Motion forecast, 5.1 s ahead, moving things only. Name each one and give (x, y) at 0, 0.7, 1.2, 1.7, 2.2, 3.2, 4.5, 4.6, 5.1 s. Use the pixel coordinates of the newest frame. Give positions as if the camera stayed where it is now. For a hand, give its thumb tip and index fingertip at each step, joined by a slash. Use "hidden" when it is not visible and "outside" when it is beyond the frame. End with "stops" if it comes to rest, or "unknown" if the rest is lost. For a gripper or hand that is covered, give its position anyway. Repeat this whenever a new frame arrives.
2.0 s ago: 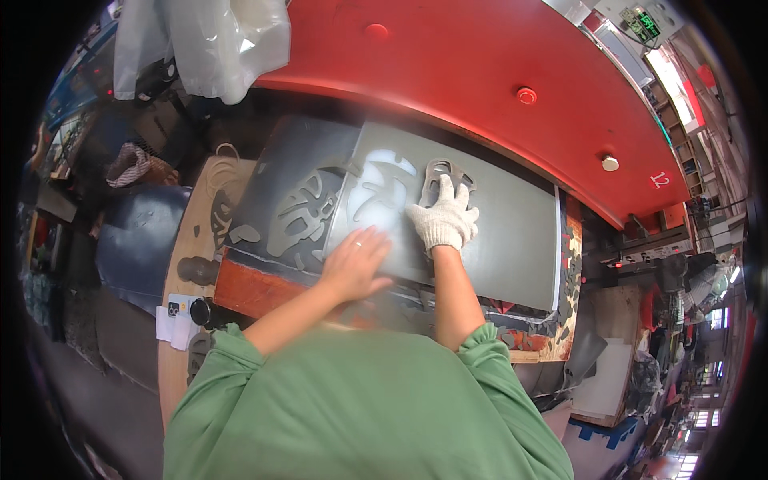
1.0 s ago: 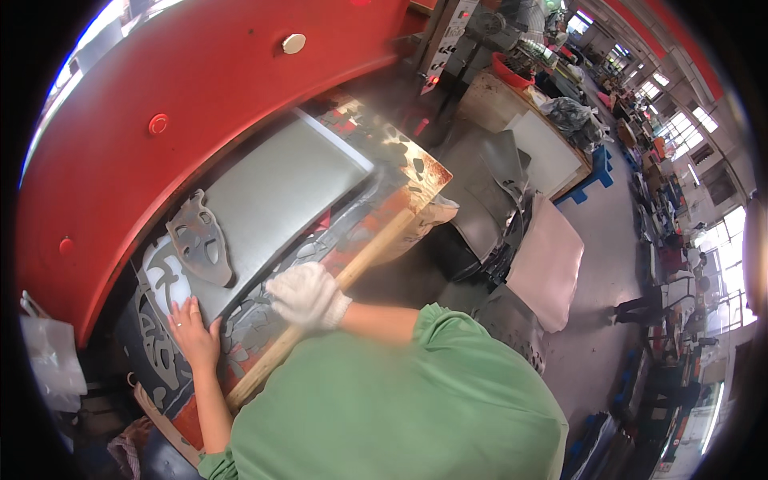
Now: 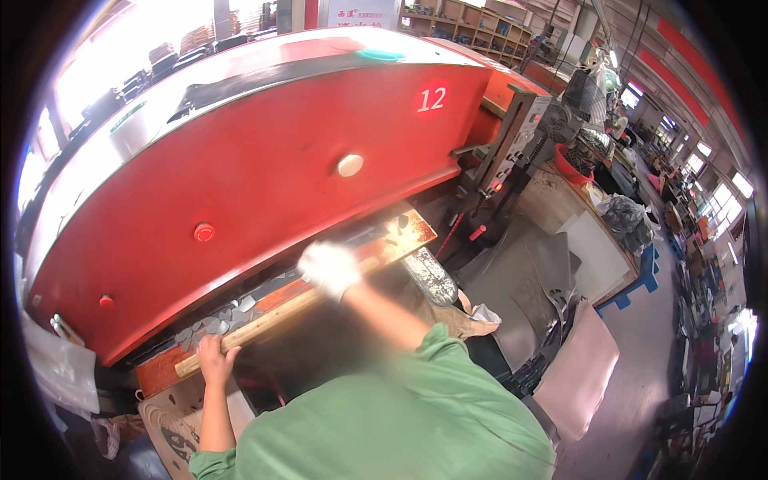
metal shoe-shaped cutting die: hidden hidden (243, 318) (257, 337) (299, 320) (288, 323) (314, 312) (293, 303) (298, 320)
sliding press table with wooden handle: (282, 294) (268, 311) (310, 399) stops
gray perforated shoe cutout: hidden hidden hidden hidden (268, 352) (185, 411) (185, 427) stops
left hand: (237, 351)/(220, 339) (249, 349)/(231, 341) (240, 383)/(231, 377) (261, 401)/(238, 389) (253, 394)/(246, 378) (157, 402)/(165, 406) (334, 438)/(335, 421) (308, 431)/(301, 413) (285, 408)/(277, 393)
right hand: (308, 270)/(314, 268) (302, 303)/(311, 298) (235, 329)/(246, 294) (237, 379)/(237, 334) (283, 315)/(271, 304) (266, 327)/(259, 297) (299, 333)/(307, 283) (278, 337)/(279, 287) (281, 337)/(292, 292)

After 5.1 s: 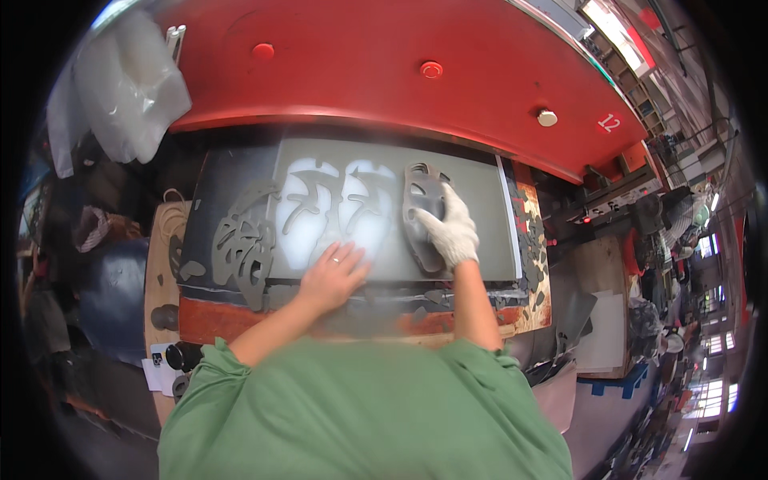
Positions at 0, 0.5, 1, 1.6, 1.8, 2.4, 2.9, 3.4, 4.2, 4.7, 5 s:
metal shoe-shaped cutting die: (426, 214) (420, 167) hidden hidden hidden (426, 175) (427, 217) (477, 231) (471, 229) (502, 232) (476, 222)
sliding press table with wooden handle: (366, 282) (377, 235) (375, 181) (384, 177) (383, 175) (375, 299) stops
gray perforated shoe cutout: hidden hidden hidden hidden hidden hidden hidden (462, 230) (301, 203) (241, 242) (237, 252)
left hand: (360, 282)/(367, 263) (366, 266)/(362, 252) (369, 195)/(361, 177) (365, 193)/(358, 173) (364, 193)/(359, 174) (374, 244)/(372, 221) (393, 282)/(399, 260) (414, 277)/(408, 258) (293, 181)/(294, 186) (290, 246)/(276, 222) (376, 286)/(377, 264)
right hand: (419, 216)/(446, 189) (422, 248)/(424, 248) (536, 123)/(528, 129) (437, 185)/(444, 184) (437, 187)/(445, 182) (429, 187)/(449, 172) (398, 234)/(426, 197) (489, 218)/(477, 191) (475, 212)/(471, 193) (490, 222)/(510, 197) (453, 237)/(477, 205)

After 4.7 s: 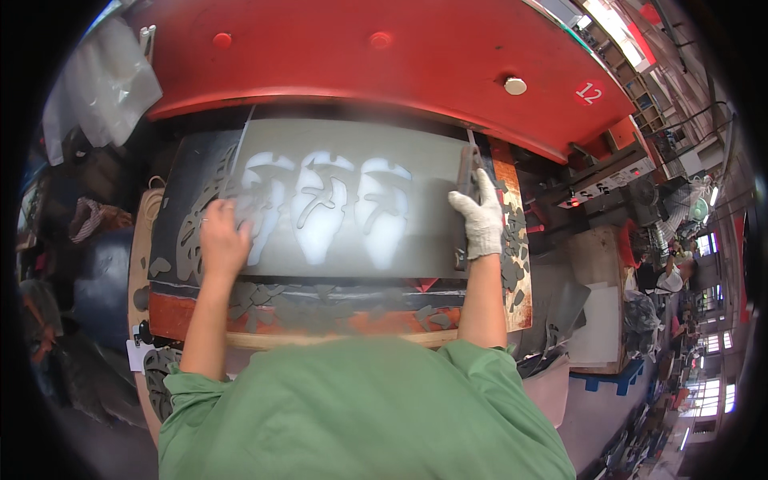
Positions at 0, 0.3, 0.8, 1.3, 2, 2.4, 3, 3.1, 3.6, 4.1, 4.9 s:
metal shoe-shaped cutting die: (466, 206) (439, 197) (439, 171) hidden hidden hidden (438, 180) (439, 192) (443, 200) (478, 214) (494, 210)
sliding press table with wooden handle: (340, 282) (340, 282) (352, 245) (350, 181) (349, 172) (347, 174) (343, 279) stops
gray perforated shoe cutout: hidden hidden hidden hidden hidden hidden hidden hidden hidden (443, 218) (438, 201)
left hand: (246, 224)/(233, 200) (330, 264)/(329, 240) (361, 291)/(358, 276) (363, 202)/(358, 180) (363, 185)/(354, 170) (365, 194)/(357, 173) (398, 242)/(397, 226) (403, 259)/(407, 238) (408, 275)/(410, 250) (405, 276)/(409, 249) (419, 216)/(411, 207)
right hand: (452, 196)/(477, 171) (416, 214)/(443, 181) (406, 280)/(414, 279) (485, 108)/(483, 114) (415, 176)/(422, 174) (418, 187)/(425, 182) (409, 196)/(440, 169) (407, 208)/(438, 177) (425, 210)/(455, 175) (482, 197)/(485, 177) (523, 195)/(487, 191)

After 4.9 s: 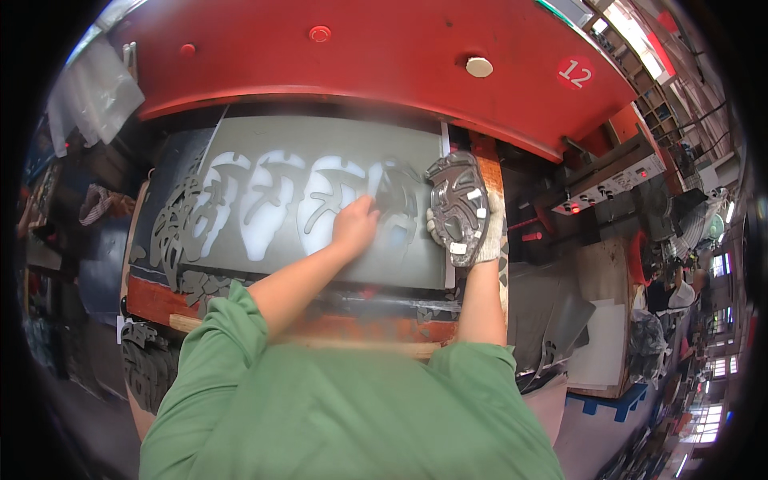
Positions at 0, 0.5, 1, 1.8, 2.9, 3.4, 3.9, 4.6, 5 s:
metal shoe-shaped cutting die: (457, 209) (492, 215) (478, 226) (467, 225) stops
gray perforated shoe cutout: (398, 198) (396, 199) (395, 198) (396, 199) (396, 195) (393, 203) (391, 203) (402, 200) (367, 174)
left hand: (377, 213)/(370, 203) (376, 212)/(369, 203) (376, 213)/(371, 204) (373, 208)/(370, 198) (379, 221)/(371, 219) (393, 245)/(390, 225) (403, 267)/(389, 241) (386, 214)/(380, 216) (333, 131)/(337, 141)
right hand: (492, 191)/(450, 187) (536, 223)/(489, 196) (513, 233)/(476, 214) (405, 245)/(418, 222) (413, 206)/(422, 187) (450, 219)/(445, 206) (438, 216)/(437, 204) (425, 211)/(431, 200) (403, 217)/(418, 198)

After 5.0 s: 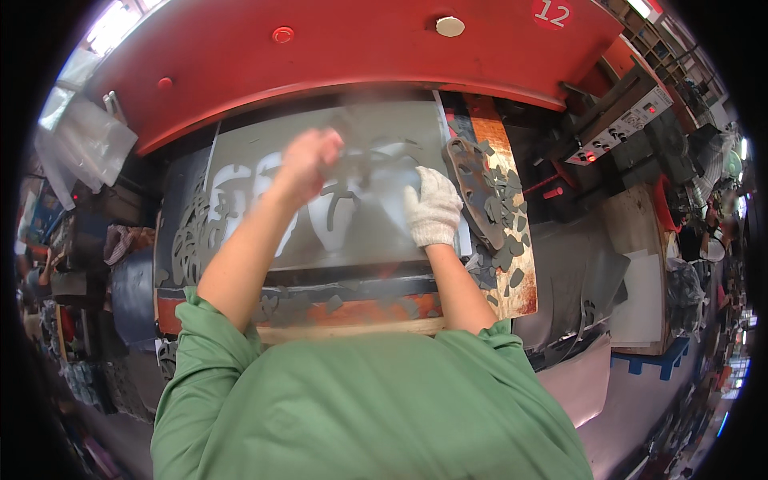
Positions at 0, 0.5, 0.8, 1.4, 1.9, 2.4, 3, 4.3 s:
gray perforated shoe cutout: (358, 156) (147, 60) (98, 162) (157, 164) (224, 213) (223, 219) hidden hidden
stack of gray perforated shoe cutouts: hidden hidden hidden hidden hidden hidden (208, 220) (199, 235)
left hand: (316, 122)/(321, 130) (114, 53)/(123, 45) (107, 161)/(111, 164) (154, 161)/(157, 169) (240, 237)/(238, 230) (218, 224)/(210, 222) (198, 226)/(191, 221) (206, 288)/(193, 275)
right hand: (409, 192)/(420, 171) (401, 193)/(419, 172) (406, 190)/(421, 170) (275, 188)/(265, 159) (243, 257)/(235, 231) (230, 277)/(223, 249) (223, 229)/(233, 193) (204, 290)/(180, 276)

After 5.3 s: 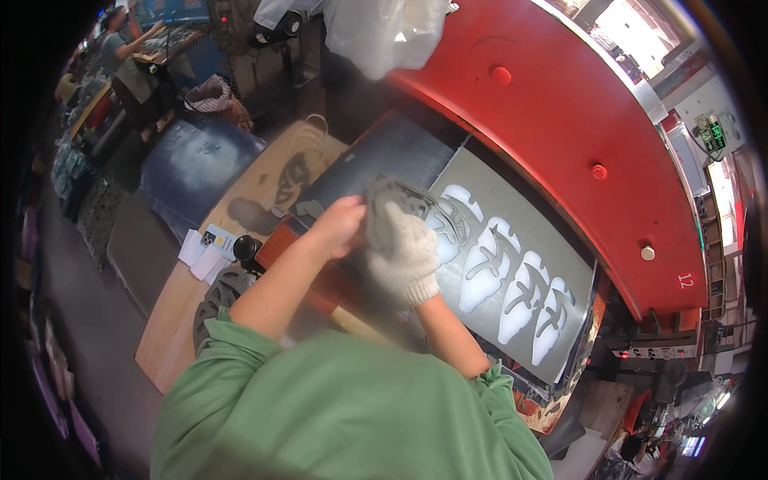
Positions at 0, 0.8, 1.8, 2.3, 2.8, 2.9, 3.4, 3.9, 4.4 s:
stack of gray perforated shoe cutouts: (408, 214) (512, 214) (540, 217) (529, 226) (537, 237) (536, 238) (535, 242) (527, 255) (545, 262)
left hand: (377, 207)/(387, 205) (440, 213)/(443, 188) (456, 227)/(466, 211) (453, 237)/(462, 225) (447, 235)/(457, 235) (449, 238)/(461, 237) (443, 225)/(458, 216) (393, 188)/(399, 205) (439, 256)/(443, 250)
right hand: (381, 245)/(388, 209) (557, 207)/(551, 192) (601, 212)/(592, 215) (591, 221)/(582, 221) (602, 234)/(593, 235) (600, 237)/(591, 238) (598, 240)/(590, 242) (588, 257)/(581, 251) (611, 269)/(600, 266)

